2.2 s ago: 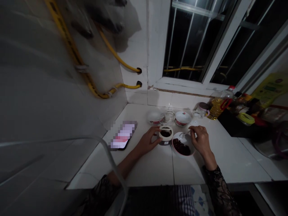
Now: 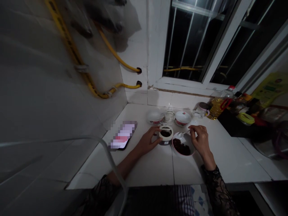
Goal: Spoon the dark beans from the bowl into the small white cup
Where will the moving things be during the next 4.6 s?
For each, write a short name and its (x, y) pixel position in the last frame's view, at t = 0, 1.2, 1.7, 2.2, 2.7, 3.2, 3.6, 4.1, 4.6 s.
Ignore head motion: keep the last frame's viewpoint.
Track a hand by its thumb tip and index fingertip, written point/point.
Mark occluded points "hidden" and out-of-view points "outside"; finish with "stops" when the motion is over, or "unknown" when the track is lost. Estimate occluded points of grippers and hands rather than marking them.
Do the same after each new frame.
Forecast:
small white plastic spoon: (185, 133) (185, 136) (173, 131) (186, 134) (186, 137) (185, 137) (186, 136) (173, 130) (187, 134)
right hand: (192, 130)/(187, 129) (192, 131)/(189, 132) (182, 130)/(176, 128) (191, 131)/(187, 130) (191, 132)/(187, 132) (191, 132)/(188, 133) (192, 131)/(189, 132) (181, 130)/(175, 129) (193, 130)/(189, 130)

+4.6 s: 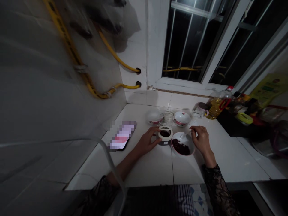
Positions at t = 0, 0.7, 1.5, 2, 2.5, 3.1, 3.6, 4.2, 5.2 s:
small white plastic spoon: (186, 134) (185, 136) (184, 132) (170, 130) (184, 135) stops
right hand: (192, 130)/(188, 130) (190, 131)/(187, 133) (191, 127)/(189, 128) (179, 132)/(171, 130) (188, 132)/(184, 132) (189, 131)/(185, 132) (188, 131)/(185, 133) (190, 130)/(188, 131) (188, 133)/(184, 133)

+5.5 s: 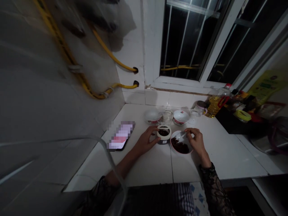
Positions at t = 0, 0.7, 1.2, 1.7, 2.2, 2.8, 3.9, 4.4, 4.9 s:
small white plastic spoon: (183, 136) (184, 135) (182, 130) (174, 129) (181, 136) (184, 135) (171, 128) (183, 133) (184, 134)
right hand: (187, 132)/(183, 132) (190, 130)/(187, 131) (189, 126)/(187, 126) (183, 128)/(177, 127) (184, 132)/(180, 132) (189, 130)/(186, 131) (179, 125)/(174, 125) (189, 128)/(185, 128) (187, 131)/(183, 131)

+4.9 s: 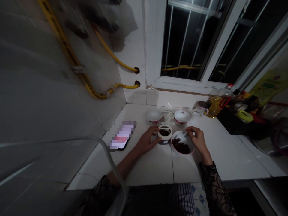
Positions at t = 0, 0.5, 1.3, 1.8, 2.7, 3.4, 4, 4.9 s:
small white plastic spoon: (184, 134) (185, 135) (184, 133) (169, 129) (185, 135) (184, 135) (185, 133) (185, 133)
right hand: (188, 131)/(184, 131) (189, 130)/(186, 131) (190, 127)/(188, 128) (176, 128)/(170, 128) (190, 130)/(187, 131) (190, 129)/(188, 130) (191, 128)/(189, 129) (188, 129)/(184, 129)

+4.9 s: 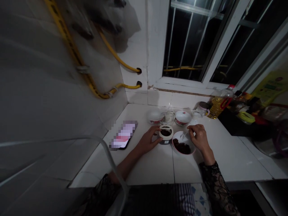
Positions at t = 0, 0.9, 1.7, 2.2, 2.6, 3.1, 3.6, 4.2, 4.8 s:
small white plastic spoon: (185, 133) (186, 135) (185, 135) (183, 134) (181, 128) (184, 131) (184, 136) (184, 136) (183, 132)
right hand: (189, 130)/(185, 130) (190, 130)/(187, 130) (190, 130)/(187, 131) (189, 129)/(188, 130) (189, 124)/(186, 124) (190, 127)/(186, 127) (186, 132)/(182, 132) (189, 130)/(186, 131) (189, 126)/(187, 127)

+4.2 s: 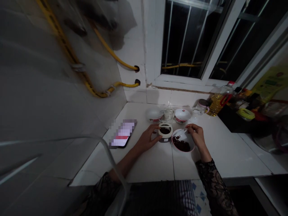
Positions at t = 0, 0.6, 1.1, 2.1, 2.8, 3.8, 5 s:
small white plastic spoon: (183, 134) (183, 129) (177, 127) (183, 133) (182, 129) (169, 129) (182, 132)
right hand: (188, 128)/(185, 128) (188, 123)/(186, 125) (185, 126)/(180, 126) (187, 127)/(185, 128) (188, 124)/(186, 125) (177, 129)/(169, 128) (188, 128)/(186, 130)

